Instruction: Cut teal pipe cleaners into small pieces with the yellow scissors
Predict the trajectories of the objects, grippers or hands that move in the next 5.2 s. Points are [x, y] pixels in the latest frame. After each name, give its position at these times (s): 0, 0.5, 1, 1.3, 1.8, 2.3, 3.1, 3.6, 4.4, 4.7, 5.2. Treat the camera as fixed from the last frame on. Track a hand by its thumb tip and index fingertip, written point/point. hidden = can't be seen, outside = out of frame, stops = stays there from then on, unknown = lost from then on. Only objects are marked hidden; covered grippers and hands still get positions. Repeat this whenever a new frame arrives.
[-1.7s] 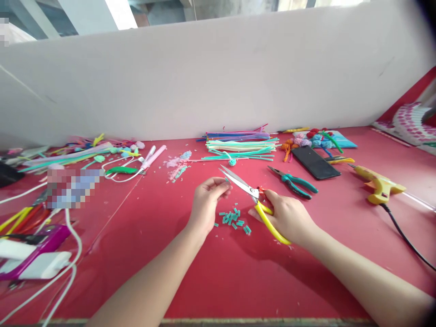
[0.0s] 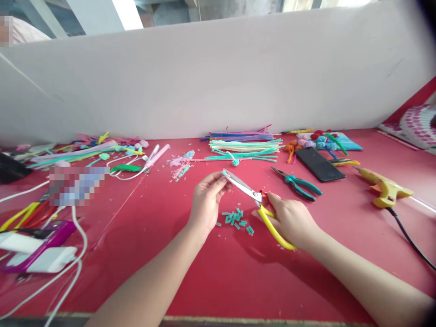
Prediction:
yellow-handled scissors: [259, 199] [258, 199] [258, 200] [258, 200] [258, 199] [275, 186] [272, 189] [269, 190] [260, 199] stops
small teal pipe cleaner piece: [224, 174] [223, 174] [222, 174] [223, 174] [222, 174] [258, 203] [258, 207] [258, 207] [228, 178] [224, 176] [224, 175]
left hand: [225, 181]/[227, 176] [226, 181]/[228, 178] [226, 181]/[228, 178] [225, 181]/[227, 176] [226, 181]/[228, 177] [260, 206]/[261, 213] [244, 194]/[240, 207] [260, 209]/[262, 214] [231, 184]/[231, 181] [228, 182]/[228, 180] [228, 182]/[228, 179]
right hand: [261, 212]/[271, 210] [261, 211]/[271, 208] [261, 212]/[272, 211] [260, 213]/[272, 213] [261, 212]/[272, 214] [266, 202]/[264, 203] [267, 204]/[265, 207] [265, 205]/[267, 211] [262, 211]/[272, 210] [261, 213]/[269, 212] [262, 213]/[272, 214]

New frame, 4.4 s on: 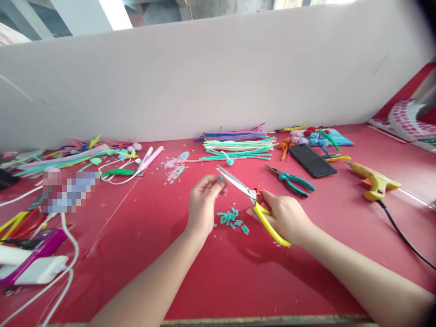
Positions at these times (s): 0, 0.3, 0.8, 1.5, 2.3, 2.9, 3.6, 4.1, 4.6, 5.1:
yellow-handled scissors: [253, 198] [252, 200] [252, 199] [257, 193] [268, 181] [255, 195] [254, 195] [255, 194] [255, 196] [254, 200]
small teal pipe cleaner piece: [221, 179] [217, 177] [217, 175] [233, 183] [268, 198] hidden hidden hidden hidden hidden
small teal pipe cleaner piece: hidden hidden hidden hidden hidden hidden hidden [248, 221] [249, 211] [251, 212]
left hand: [223, 184]/[224, 182] [220, 183]/[221, 180] [219, 183]/[220, 180] [232, 189]/[233, 188] [236, 199]/[237, 203] [229, 205]/[235, 204] [244, 225]/[251, 227] [244, 221]/[248, 223] [243, 213]/[246, 214] [248, 215]/[249, 216]
right hand: [255, 210]/[266, 208] [255, 212]/[264, 211] [256, 212]/[266, 212] [255, 206]/[263, 211] [272, 190]/[278, 197] [261, 206]/[267, 208] [261, 206]/[269, 207] [262, 207]/[266, 209] [262, 212]/[266, 214] [258, 213]/[268, 215]

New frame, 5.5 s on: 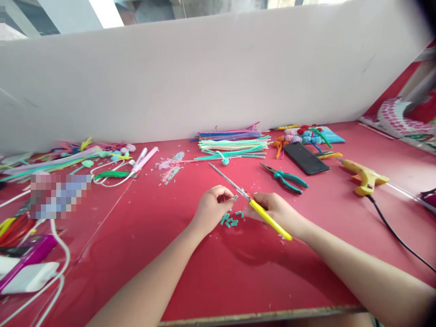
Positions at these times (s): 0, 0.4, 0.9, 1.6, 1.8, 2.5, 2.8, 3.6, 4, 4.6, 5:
yellow-handled scissors: [249, 199] [251, 193] [251, 194] [246, 197] [246, 197] [247, 198] [255, 191] [253, 192] [246, 197] stops
small teal pipe cleaner piece: [236, 197] [245, 204] [236, 191] [212, 175] [212, 175] [212, 173] [231, 185] [237, 191] [212, 176] stops
left hand: [235, 200]/[233, 203] [244, 207]/[243, 210] [236, 196]/[236, 195] [213, 183]/[213, 178] [213, 182]/[213, 178] [212, 181]/[213, 177] [229, 190]/[232, 189] [237, 197]/[237, 196] [214, 183]/[214, 179] stops
right hand: [254, 215]/[259, 216] [253, 207]/[255, 208] [252, 206]/[261, 208] [249, 209]/[259, 208] [249, 210]/[260, 208] [249, 209]/[260, 210] [250, 204]/[255, 207] [250, 204]/[260, 209] [248, 210]/[261, 208] stops

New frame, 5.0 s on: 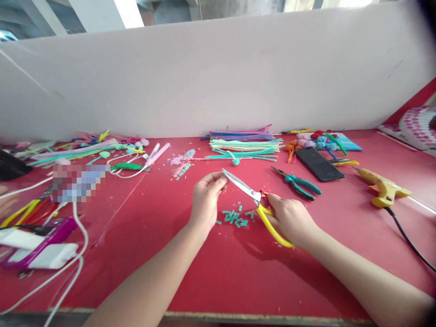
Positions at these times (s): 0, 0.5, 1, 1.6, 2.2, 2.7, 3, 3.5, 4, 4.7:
yellow-handled scissors: [258, 198] [258, 198] [274, 187] [269, 192] [258, 198] [259, 198] [260, 197] [266, 194] [273, 185] [270, 190]
small teal pipe cleaner piece: [224, 172] [224, 171] [254, 193] [255, 196] [227, 172] [226, 171] [226, 171] [243, 182] [261, 206] [257, 202]
left hand: [226, 180]/[226, 177] [226, 179]/[226, 177] [253, 197]/[257, 199] [255, 200]/[255, 201] [229, 179]/[229, 177] [228, 179]/[229, 176] [229, 179]/[229, 175] [242, 187]/[244, 187] [261, 208]/[261, 214] [259, 205]/[260, 210]
right hand: [261, 211]/[271, 210] [260, 211]/[271, 210] [267, 201]/[263, 201] [264, 204]/[271, 210] [261, 210]/[270, 209] [263, 209]/[273, 209] [262, 209]/[272, 208] [263, 204]/[273, 210] [268, 201]/[270, 205] [265, 204]/[268, 209]

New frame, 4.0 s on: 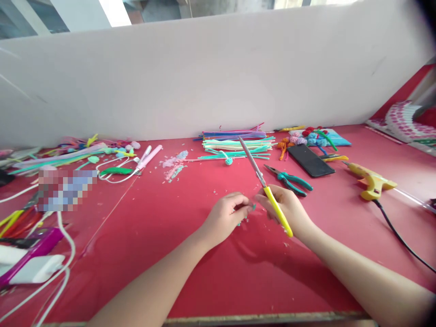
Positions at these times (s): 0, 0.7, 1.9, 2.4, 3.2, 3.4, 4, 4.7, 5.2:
yellow-handled scissors: [264, 184] [261, 190] [250, 197] [254, 197] [264, 189] [261, 191] [250, 198] stops
small teal pipe cleaner piece: [253, 206] [249, 202] [215, 174] [220, 176] [253, 205] [249, 204] [216, 174] [215, 173] [219, 176]
left hand: [252, 208]/[253, 214] [250, 205]/[251, 210] [217, 182]/[218, 178] [219, 182]/[220, 178] [253, 207]/[255, 212] [252, 207]/[252, 209] [218, 182]/[219, 178] [217, 181]/[218, 177] [220, 183]/[221, 179]
right hand: [259, 200]/[262, 205] [257, 204]/[260, 209] [254, 210]/[263, 208] [253, 209]/[265, 212] [259, 205]/[260, 209] [256, 205]/[261, 209] stops

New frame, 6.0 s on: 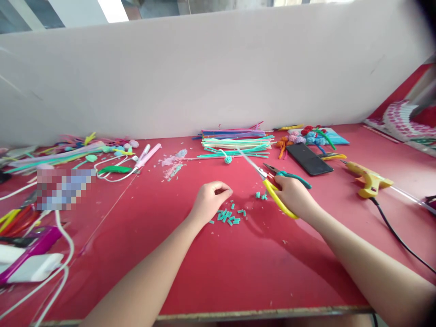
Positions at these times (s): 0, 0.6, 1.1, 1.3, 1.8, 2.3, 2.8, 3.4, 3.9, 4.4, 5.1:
yellow-handled scissors: [264, 179] [260, 181] [255, 187] [253, 191] [261, 189] [255, 195] [254, 194] [248, 196] [248, 196] [249, 194] [262, 186]
small teal pipe cleaner piece: [233, 206] [233, 206] [236, 205] [245, 203] [252, 205] [251, 206] [228, 179] [214, 173] [212, 173] [213, 171] [253, 201]
left hand: [233, 193]/[234, 195] [225, 197]/[231, 194] [232, 204]/[233, 208] [241, 205]/[241, 208] [246, 209]/[246, 213] [249, 209]/[251, 209] [228, 184]/[227, 181] [215, 179]/[216, 177] [215, 180]/[216, 176] [216, 179]/[217, 176] [254, 203]/[254, 207]
right hand: [270, 189]/[275, 194] [265, 191]/[274, 196] [262, 197]/[269, 200] [254, 205]/[261, 210] [259, 204]/[260, 207] [257, 207]/[261, 210] [253, 207]/[264, 208] [252, 208]/[261, 203] [250, 208]/[261, 204] [252, 207]/[264, 208] [256, 200]/[257, 205]

